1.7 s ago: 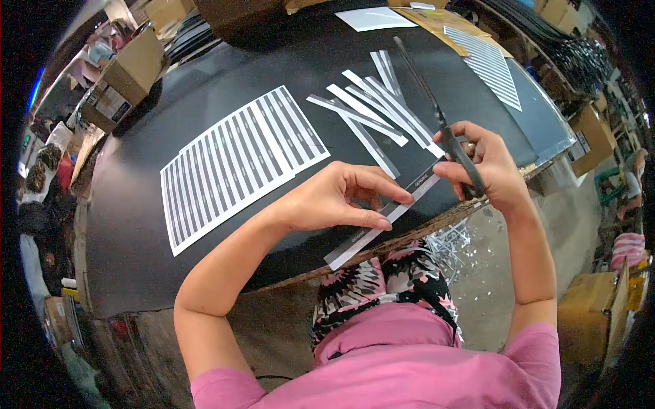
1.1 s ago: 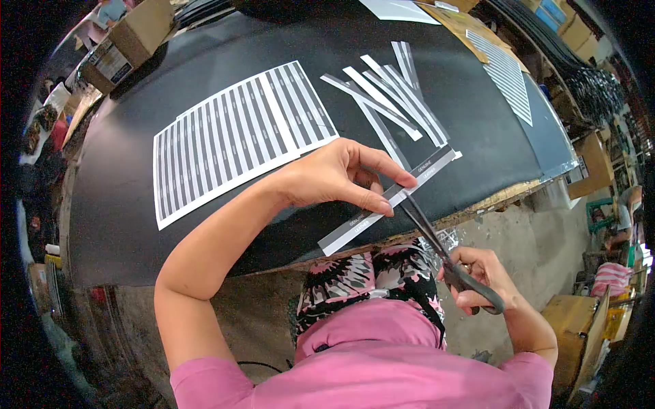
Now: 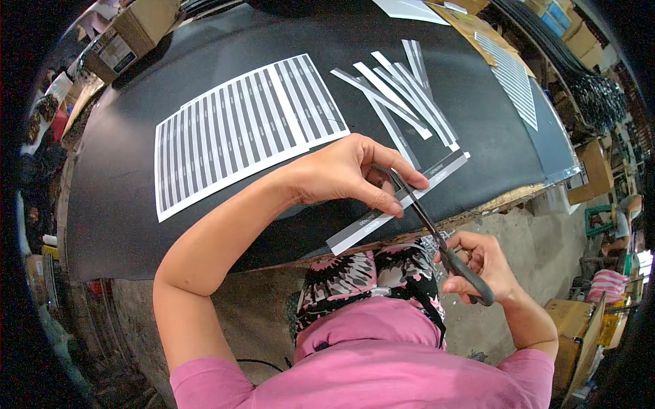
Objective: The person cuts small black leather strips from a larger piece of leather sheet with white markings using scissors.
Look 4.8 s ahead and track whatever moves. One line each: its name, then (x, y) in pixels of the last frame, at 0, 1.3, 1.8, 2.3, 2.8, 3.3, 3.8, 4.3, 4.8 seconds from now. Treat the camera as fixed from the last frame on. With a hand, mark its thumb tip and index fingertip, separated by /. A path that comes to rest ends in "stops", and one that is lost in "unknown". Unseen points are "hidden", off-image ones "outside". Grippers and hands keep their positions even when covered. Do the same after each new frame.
black scissors: (441, 245) (462, 189) (436, 172) stops
bundle of black and white strips: (398, 202) (351, 147) (352, 175) (350, 181) (339, 191) (343, 195) (345, 189) (397, 174) (396, 182)
short black and white strip piece: hidden (389, 119) (402, 149) (401, 157) (418, 158) (442, 135) (518, 135) stops
left hand: (400, 216)/(422, 188) (351, 165)/(370, 135) (357, 188)/(378, 163) (357, 192)/(381, 169) (357, 200)/(376, 180) (367, 193)/(381, 178) (371, 189)/(390, 160) (378, 178)/(415, 144) (387, 184)/(435, 141)
right hand: (438, 292)/(441, 260) (467, 225)/(492, 192) (458, 154)/(459, 136) (429, 162)/(427, 145) (459, 135)/(456, 129) (475, 135)/(471, 135) (533, 136)/(533, 138) (416, 211)/(421, 203) (404, 202)/(404, 192)

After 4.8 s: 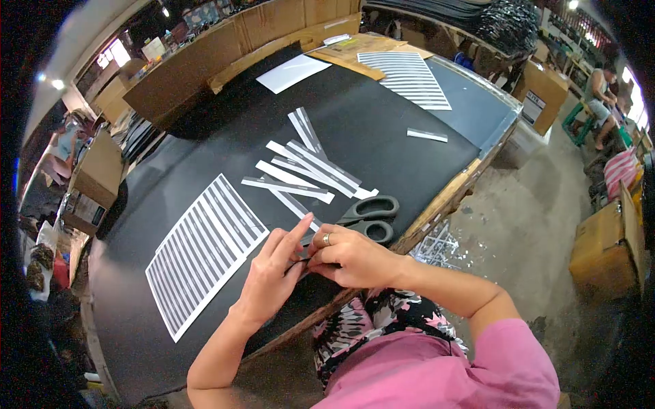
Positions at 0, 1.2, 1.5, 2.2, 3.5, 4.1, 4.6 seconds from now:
bundle of black and white strips: (301, 261) (287, 283) (283, 283) (283, 283) (288, 280) (304, 285) (306, 288)
left hand: (298, 264)/(308, 217) (274, 289)/(276, 276) (275, 289)/(276, 277) (274, 291)/(276, 279) (279, 291)/(281, 279) (295, 293)/(297, 286) (300, 290)/(303, 284)
right hand: (320, 270)/(313, 264) (312, 277)/(308, 272) (306, 278)/(304, 276) (304, 279)/(301, 277) (306, 275)/(282, 257) (319, 267)/(302, 249) (383, 241)/(365, 218)

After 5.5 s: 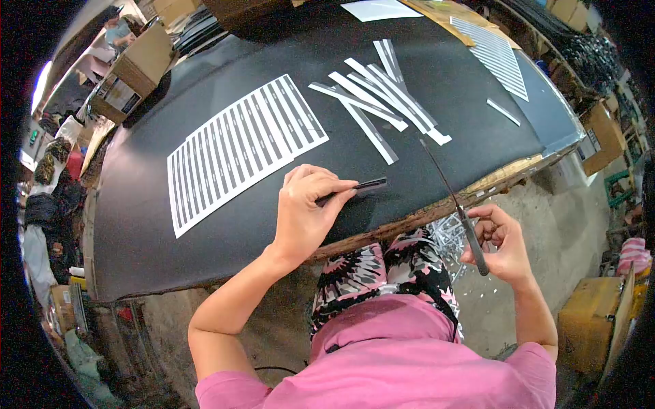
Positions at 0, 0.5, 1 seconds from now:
black scissors: (463, 216) (464, 216) (470, 231)
right hand: (458, 259)/(467, 215) (458, 258)/(467, 216) (451, 271)/(464, 230)

